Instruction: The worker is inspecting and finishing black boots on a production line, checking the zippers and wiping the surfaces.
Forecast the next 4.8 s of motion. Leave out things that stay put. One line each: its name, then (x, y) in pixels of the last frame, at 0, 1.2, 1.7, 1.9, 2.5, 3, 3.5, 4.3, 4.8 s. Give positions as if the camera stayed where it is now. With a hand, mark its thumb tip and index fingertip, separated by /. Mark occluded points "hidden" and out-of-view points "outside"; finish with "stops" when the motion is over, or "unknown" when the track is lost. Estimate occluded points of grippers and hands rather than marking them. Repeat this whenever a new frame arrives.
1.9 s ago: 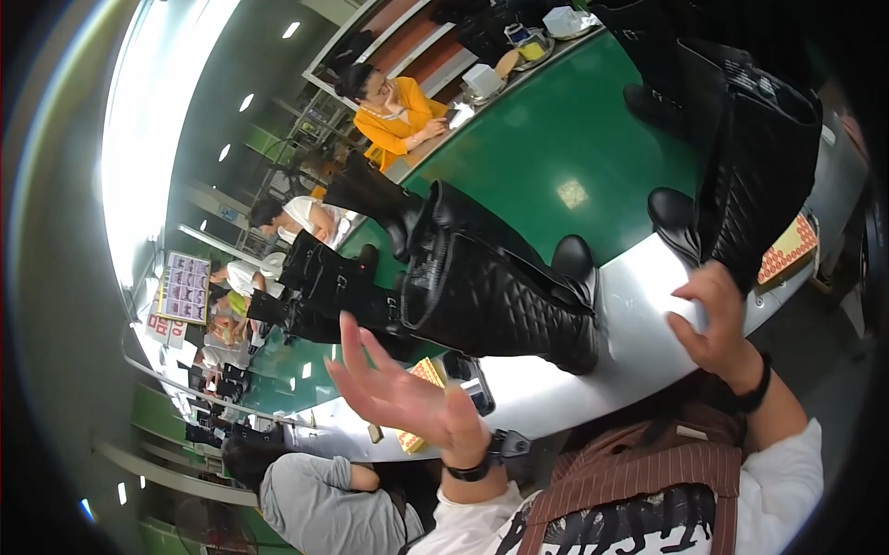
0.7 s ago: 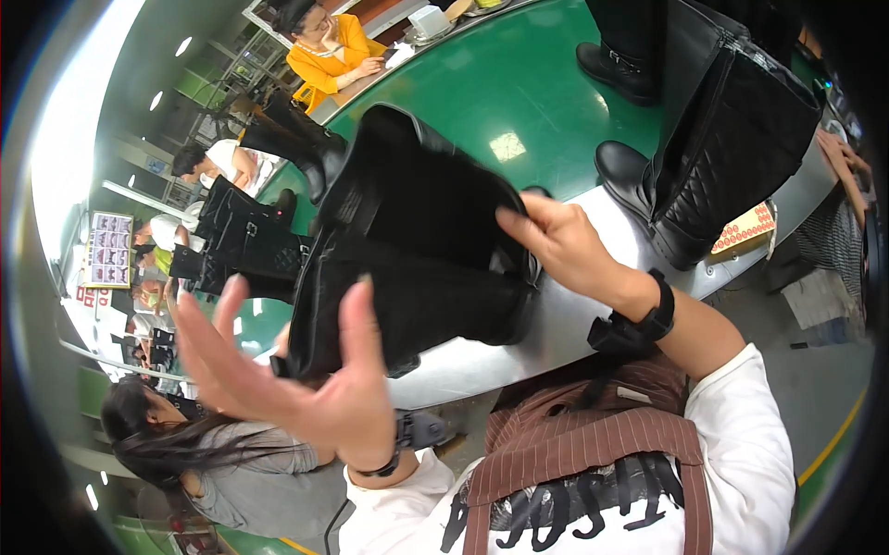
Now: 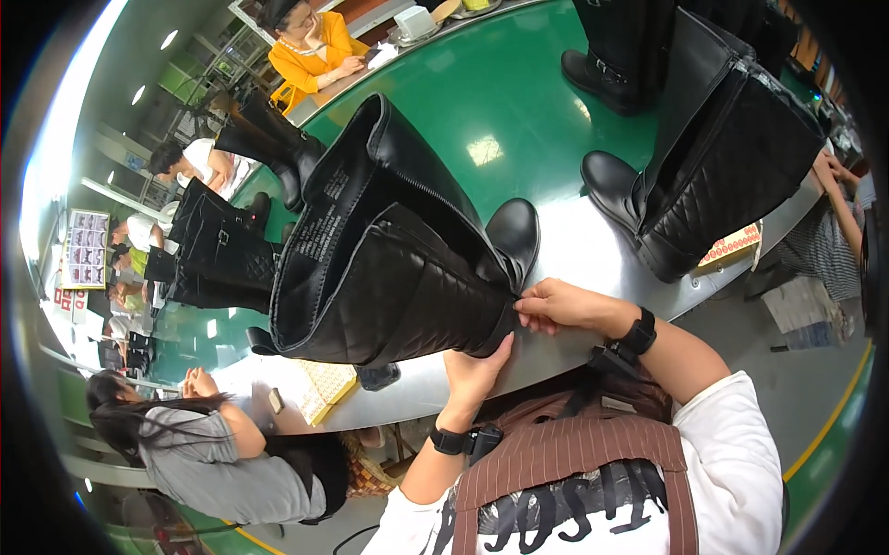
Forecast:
black quilted tall boot: (403, 264) (440, 236) (413, 245) (421, 242) (402, 256) (411, 247) (411, 239) (433, 237) (445, 242)
left hand: (510, 337)/(491, 317) (514, 333)/(485, 308) (513, 334)/(487, 306) (516, 335)/(488, 307) (466, 339)/(450, 297) (343, 230)/(308, 249) (286, 168)/(298, 210) (295, 181)/(323, 235) (468, 364)/(412, 275)
right hand: (517, 308)/(531, 322) (440, 216)/(458, 159) (443, 244)/(458, 231) (457, 242)/(475, 276) (493, 193)/(537, 235) (494, 197)/(537, 242) (495, 198)/(537, 256) (517, 203)/(550, 253) (528, 214)/(548, 264)

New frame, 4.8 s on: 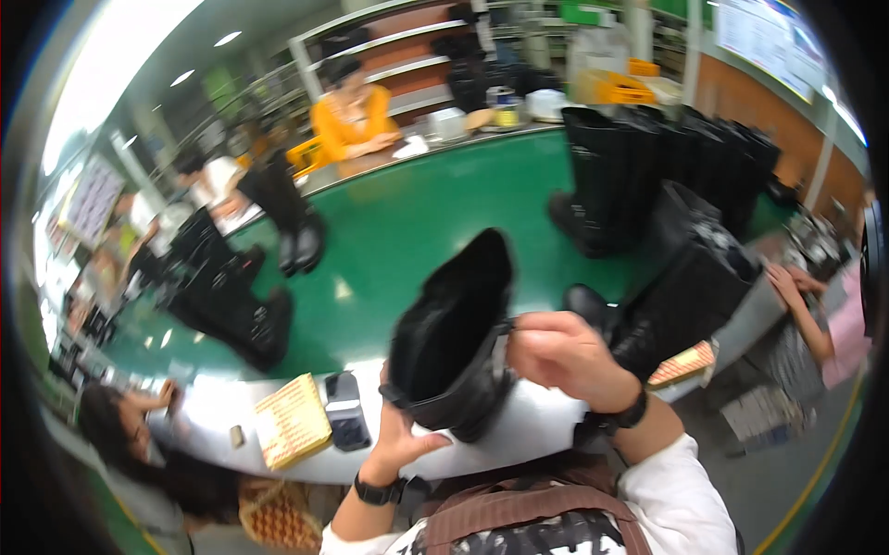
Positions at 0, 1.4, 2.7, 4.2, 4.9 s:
black quilted tall boot: (451, 340) (352, 372) (352, 372) (384, 376) (397, 364)
black quilted tall boot: (676, 284) (637, 313) (644, 294) (614, 340) (622, 335)
left hand: (452, 436)/(416, 359) (577, 291)/(577, 288) (573, 379)/(568, 393) (457, 409)/(452, 386) (462, 404)/(468, 380)
right hand: (526, 334)/(532, 368) (700, 410)/(707, 392) (592, 399)/(609, 365) (562, 395)/(556, 372) (560, 397)/(553, 369)

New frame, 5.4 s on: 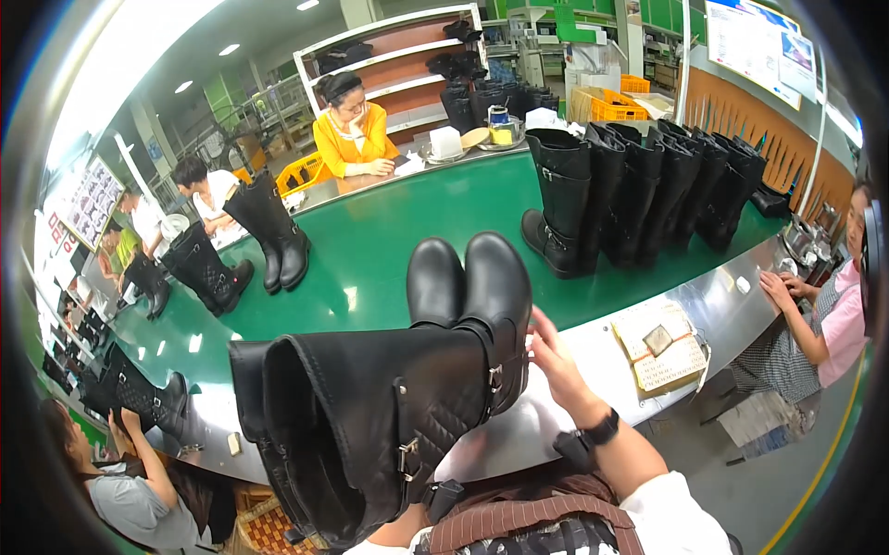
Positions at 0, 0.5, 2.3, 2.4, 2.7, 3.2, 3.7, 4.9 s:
black quilted tall boot: (424, 308) (565, 394) (415, 261) (415, 261) (405, 259) (404, 259) (437, 279) (439, 210)
black quilted tall boot: (403, 402) (524, 320) (481, 243) (482, 243) (487, 235) (485, 235) (513, 287) (405, 233)
left hand: (483, 435)/(494, 416) (424, 339)/(450, 329) (403, 344)/(416, 334) (403, 344)/(414, 334) (410, 347)/(401, 339) (406, 346)/(412, 333) (430, 350)/(457, 339) (448, 361)/(458, 357)
right hand: (530, 337)/(527, 310) (530, 332)/(505, 333) (541, 312)/(528, 315) (541, 312)/(529, 315) (537, 319)/(535, 310) (544, 318)/(535, 310) (533, 379)/(523, 311) (440, 292)/(449, 259)

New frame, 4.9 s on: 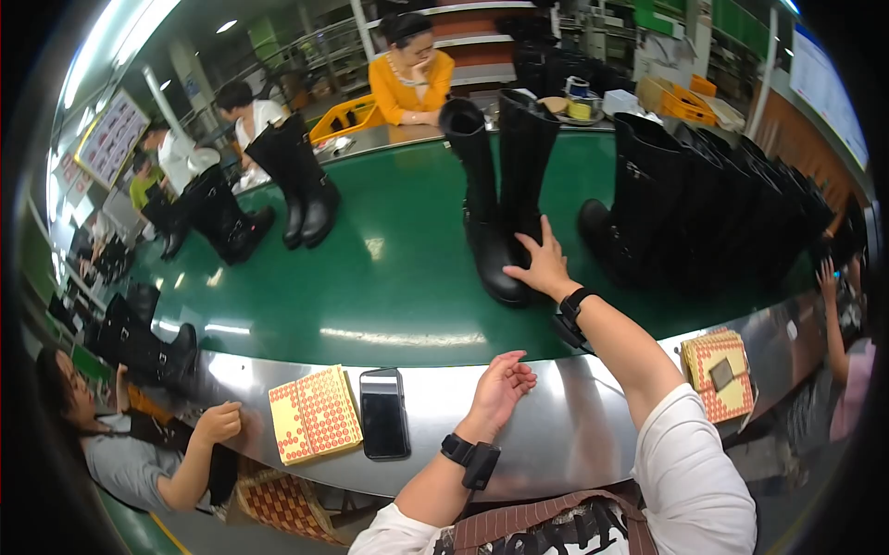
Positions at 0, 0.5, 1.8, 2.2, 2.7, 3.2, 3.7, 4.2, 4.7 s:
black quilted tall boot: (524, 180) (545, 197) (474, 143) (480, 152) stops
black quilted tall boot: (482, 201) (496, 205) (443, 144) (443, 154) stops
black quilted tall boot: (635, 194) (635, 194) (635, 194) (635, 194) (635, 194) (635, 194) (620, 217) (586, 351) (491, 339)
black quilted tall boot: (690, 201) (690, 201) (690, 201) (690, 201) (690, 201) (690, 201) (670, 231) (667, 366) (723, 352)
left hand: (511, 358)/(520, 354) (557, 298)/(517, 271) (498, 218)/(463, 199) (578, 289)/(555, 270) (538, 384)/(536, 386) (536, 383)/(539, 388) (546, 389)/(543, 381) (591, 413)/(551, 341) (510, 431)/(505, 387)
right hand: (509, 274)/(522, 237) (584, 365)/(578, 356) (586, 394)/(577, 398) (579, 382)/(574, 385) (592, 363)/(594, 345) (648, 170)/(669, 142) (648, 183)/(663, 171) (653, 423)/(688, 344) (744, 375)/(763, 352)

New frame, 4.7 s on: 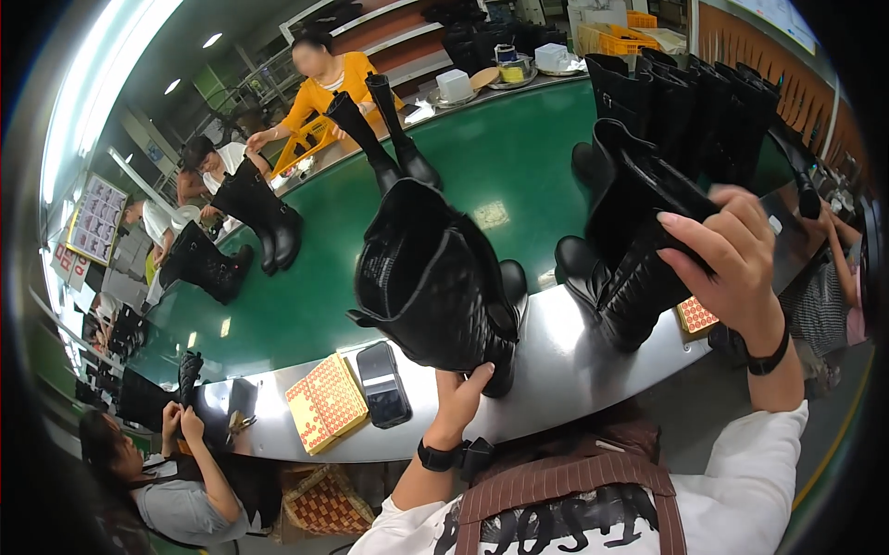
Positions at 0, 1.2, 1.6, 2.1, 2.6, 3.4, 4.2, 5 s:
black quilted tall boot: (438, 284) (437, 289) (448, 285) (476, 377) (443, 300) (413, 295) (442, 283) (390, 306)
black quilted tall boot: (639, 236) (665, 224) (665, 224) (665, 224) (665, 224) (665, 224) (665, 224) (658, 236)
right hand: (672, 252)/(670, 218) (557, 347)/(562, 344) (501, 272)/(499, 238) (509, 245)/(512, 264) (511, 250)/(500, 258) (509, 352)/(517, 369) (504, 268)/(522, 266) (687, 332)/(713, 279)

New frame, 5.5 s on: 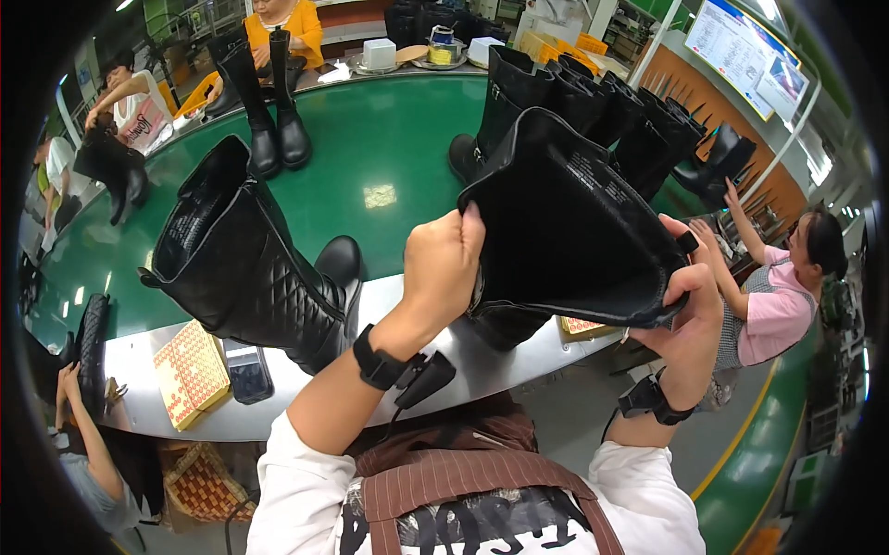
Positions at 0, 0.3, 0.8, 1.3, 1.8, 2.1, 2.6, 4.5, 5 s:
black quilted tall boot: (250, 264) (250, 264) (250, 264) (250, 264) (250, 264) (250, 264) (250, 264) (255, 315) (258, 326)
black quilted tall boot: (563, 229) (559, 228) (560, 239) (559, 238) (543, 231) (547, 213) (545, 214) (549, 292) (391, 328)
left hand: (476, 205)/(468, 246) (485, 277)/(458, 266) (480, 337)/(466, 340) (473, 330)/(473, 346) (530, 290)/(529, 332) (539, 270)/(543, 311) (554, 240)/(555, 287) (383, 326)/(377, 307) (403, 359)/(398, 317)
right hand: (617, 318)/(668, 293) (607, 240)/(684, 216) (494, 353)/(512, 310) (494, 344)/(505, 317) (507, 340)/(525, 289) (596, 270)/(625, 204) (592, 226)/(600, 171) (436, 349)/(437, 305) (467, 253)/(426, 252)

